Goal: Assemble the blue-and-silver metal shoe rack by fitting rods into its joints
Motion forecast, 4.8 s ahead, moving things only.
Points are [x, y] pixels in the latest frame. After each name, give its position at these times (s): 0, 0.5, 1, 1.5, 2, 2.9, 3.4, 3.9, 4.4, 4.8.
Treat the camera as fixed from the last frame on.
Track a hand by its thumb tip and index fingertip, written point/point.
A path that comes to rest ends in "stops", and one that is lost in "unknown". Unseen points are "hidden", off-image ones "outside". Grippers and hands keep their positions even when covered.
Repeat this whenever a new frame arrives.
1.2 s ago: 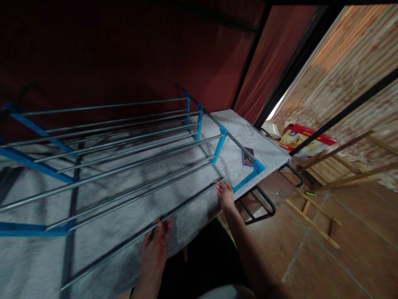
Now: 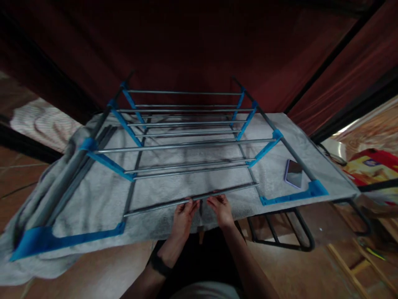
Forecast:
silver metal rod: [199, 197] [195, 199] [195, 199] [203, 197] [195, 198] [197, 191] [197, 196] [189, 199] [197, 198] [208, 189]
left hand: [194, 201]/[191, 202] [194, 201]/[192, 203] [190, 200]/[189, 204] [155, 198]/[153, 201] [140, 202]/[134, 203] unknown
right hand: [211, 196]/[215, 194] [210, 196]/[215, 198] [212, 199]/[217, 195] [224, 198]/[227, 198] unknown

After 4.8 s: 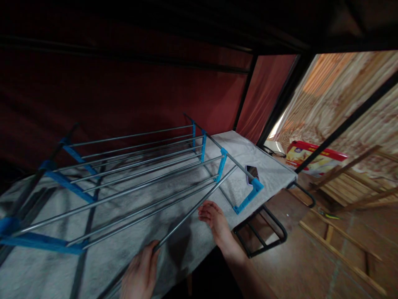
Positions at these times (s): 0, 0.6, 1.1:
silver metal rod: [180, 223] [180, 231] [176, 237]
left hand: [157, 255]/[159, 245] [158, 259]/[160, 250] [155, 261]/[158, 253]
right hand: [204, 205]/[204, 205] [223, 194]/[223, 196] [220, 198]/[224, 204]

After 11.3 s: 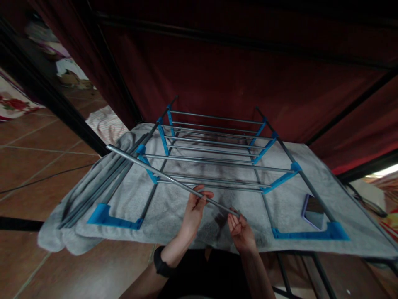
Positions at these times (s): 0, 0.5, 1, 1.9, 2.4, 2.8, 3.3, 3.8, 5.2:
silver metal rod: [194, 193] [191, 174] [219, 197] [214, 206] [210, 206] [209, 207] [211, 208] [216, 203] [216, 203]
left hand: [207, 195]/[203, 189] [206, 193]/[202, 180] [209, 206]/[213, 201] [203, 210]/[206, 209] [202, 210]/[204, 209] [200, 212]/[204, 210] [201, 214]/[205, 210] [197, 212]/[208, 207] [187, 199]/[184, 203]
right hand: [237, 213]/[236, 213] [226, 223]/[222, 227] [242, 215]/[239, 213] [257, 204]/[257, 208] [251, 203]/[251, 207] [251, 204]/[250, 206] [253, 204]/[251, 206] [251, 207]/[253, 209] [253, 208]/[254, 210]

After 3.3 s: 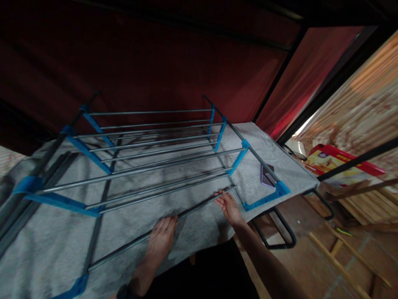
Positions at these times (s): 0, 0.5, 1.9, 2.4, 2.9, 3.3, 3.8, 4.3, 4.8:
silver metal rod: [182, 214] [187, 206] stops
left hand: [173, 225]/[178, 218] [167, 226]/[179, 214] [150, 217]/[147, 224] [152, 217]/[148, 223] [154, 217]/[147, 221] stops

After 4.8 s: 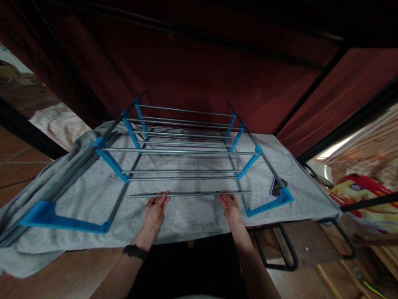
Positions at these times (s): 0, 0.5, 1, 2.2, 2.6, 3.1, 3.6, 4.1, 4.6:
silver metal rod: [194, 194] [193, 194] [194, 195] [193, 194] [181, 193] [185, 194] [187, 198] [194, 198] [196, 199]
left hand: [167, 194]/[161, 195] [166, 194]/[161, 196] [159, 192]/[160, 196] [166, 192]/[162, 194] [183, 191]/[179, 193] [191, 192]/[188, 193] [196, 197]/[196, 202] [190, 207]/[200, 198] [186, 208]/[198, 199]
right hand: [224, 194]/[228, 196] [225, 195]/[228, 195] [227, 196]/[229, 197] [232, 195]/[231, 195] [224, 192]/[223, 192] [225, 191]/[225, 193] [212, 198]/[214, 197] [213, 197]/[217, 199] [214, 195]/[215, 196]

